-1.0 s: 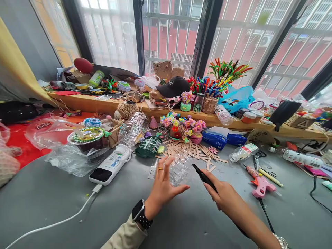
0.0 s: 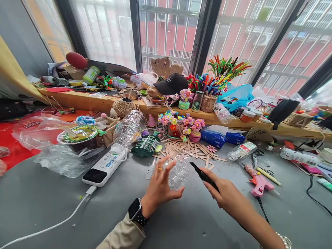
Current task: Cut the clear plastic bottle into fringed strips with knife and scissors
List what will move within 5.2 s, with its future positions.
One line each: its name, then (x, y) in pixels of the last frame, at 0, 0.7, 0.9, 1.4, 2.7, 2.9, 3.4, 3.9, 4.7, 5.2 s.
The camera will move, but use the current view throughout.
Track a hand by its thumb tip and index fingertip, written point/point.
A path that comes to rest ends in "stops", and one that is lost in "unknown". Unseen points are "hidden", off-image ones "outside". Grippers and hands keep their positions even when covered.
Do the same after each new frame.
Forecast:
black utility knife: (205, 177) (202, 173) (202, 174) (207, 176) (199, 172) (202, 175) (201, 176) (203, 174) (198, 172) (200, 176)
left hand: (179, 186)/(176, 163) (179, 186)/(176, 163) (179, 186)/(176, 163) (179, 186)/(176, 164) (181, 186)/(183, 166) (181, 185)/(182, 165) (181, 186)/(183, 166) (181, 183)/(181, 163) stops
right hand: (206, 181)/(197, 169) (200, 176)/(193, 166) (201, 177)/(194, 167) (208, 180)/(201, 167) (200, 177)/(193, 165) (201, 178)/(193, 167) (201, 179)/(194, 168) (204, 177)/(196, 165) (199, 176)/(192, 166) (200, 179)/(193, 168)

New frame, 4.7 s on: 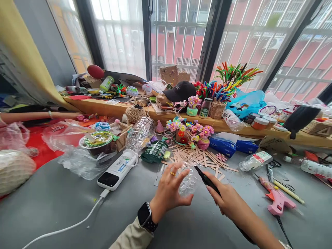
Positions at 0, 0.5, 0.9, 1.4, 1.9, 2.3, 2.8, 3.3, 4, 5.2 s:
black utility knife: (209, 182) (211, 186) (208, 183) (212, 188) (209, 184) (209, 183) (208, 182) (213, 188) (210, 185) (208, 181)

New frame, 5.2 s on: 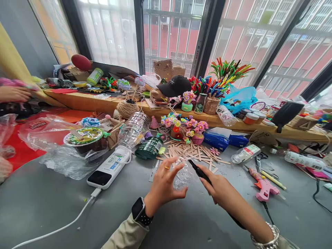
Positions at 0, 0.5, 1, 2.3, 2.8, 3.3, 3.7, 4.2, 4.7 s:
black utility knife: (203, 175) (205, 179) (202, 175) (206, 181) (211, 182) (205, 178) (204, 178) (210, 183) (201, 176)
left hand: (183, 186)/(184, 166) (183, 187)/(184, 166) (183, 187)/(184, 166) (184, 188)/(184, 166) (183, 185)/(183, 165) (184, 187)/(184, 167) (183, 186)/(183, 165) (184, 190)/(185, 168) (179, 182)/(179, 162)
right hand: (203, 179)/(196, 168) (203, 181)/(196, 170) (205, 181)/(197, 169) (206, 184)/(199, 173) (211, 187)/(204, 174) (205, 182)/(197, 170) (204, 183)/(198, 171) (210, 187)/(202, 175) (202, 180)/(195, 168)

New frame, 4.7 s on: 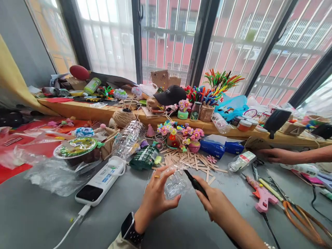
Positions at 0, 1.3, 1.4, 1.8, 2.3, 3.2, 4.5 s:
right hand: (199, 191)/(192, 178) (194, 187)/(188, 174) (195, 188)/(188, 175) (197, 189)/(190, 177) (197, 189)/(190, 175) (199, 191)/(190, 177) (193, 185)/(186, 173)

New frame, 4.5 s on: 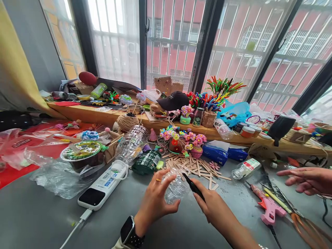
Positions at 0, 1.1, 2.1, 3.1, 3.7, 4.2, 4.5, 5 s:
black utility knife: (196, 189) (203, 192) (207, 201) (208, 196) (203, 196) (202, 195) (199, 192) (203, 199)
left hand: (174, 198)/(176, 177) (176, 201)/(178, 179) (178, 204)/(182, 184) (182, 203)/(175, 171) (177, 202)/(174, 172) (181, 187)/(175, 175) (180, 186)/(177, 176) (179, 185)/(176, 175)
right hand: (196, 193)/(189, 180) (202, 197)/(195, 184) (207, 206)/(199, 192) (207, 200)/(201, 185) (202, 199)/(195, 185) (203, 200)/(195, 185) (201, 196)/(194, 182) (204, 204)/(196, 189)

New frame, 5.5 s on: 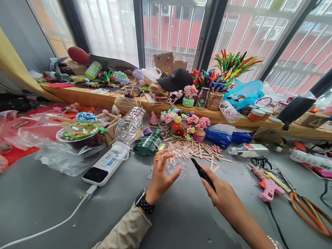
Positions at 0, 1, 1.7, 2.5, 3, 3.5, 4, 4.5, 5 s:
cut clear plastic bottle: (176, 165) (176, 163) (179, 169) (181, 170) (177, 165) (177, 167) (178, 167) (179, 167) (182, 170)
black utility knife: (204, 176) (203, 176) (209, 181) (209, 181) (210, 172) (211, 171) (210, 172) (211, 174) (213, 178)
left hand: (178, 166)/(175, 156) (178, 167)/(176, 157) (186, 181)/(179, 160) (186, 182)/(182, 162) (180, 173)/(171, 153) (182, 176)/(174, 155) (183, 176)/(175, 155) (184, 178)/(176, 156) (188, 184)/(180, 159)
right hand: (205, 179)/(198, 166) (204, 180)/(196, 168) (212, 185)/(203, 173) (211, 186)/(204, 174) (210, 176)/(200, 166) (210, 176)/(201, 169) (211, 177)/(201, 173) (211, 179)/(201, 173) (213, 181)/(205, 179)

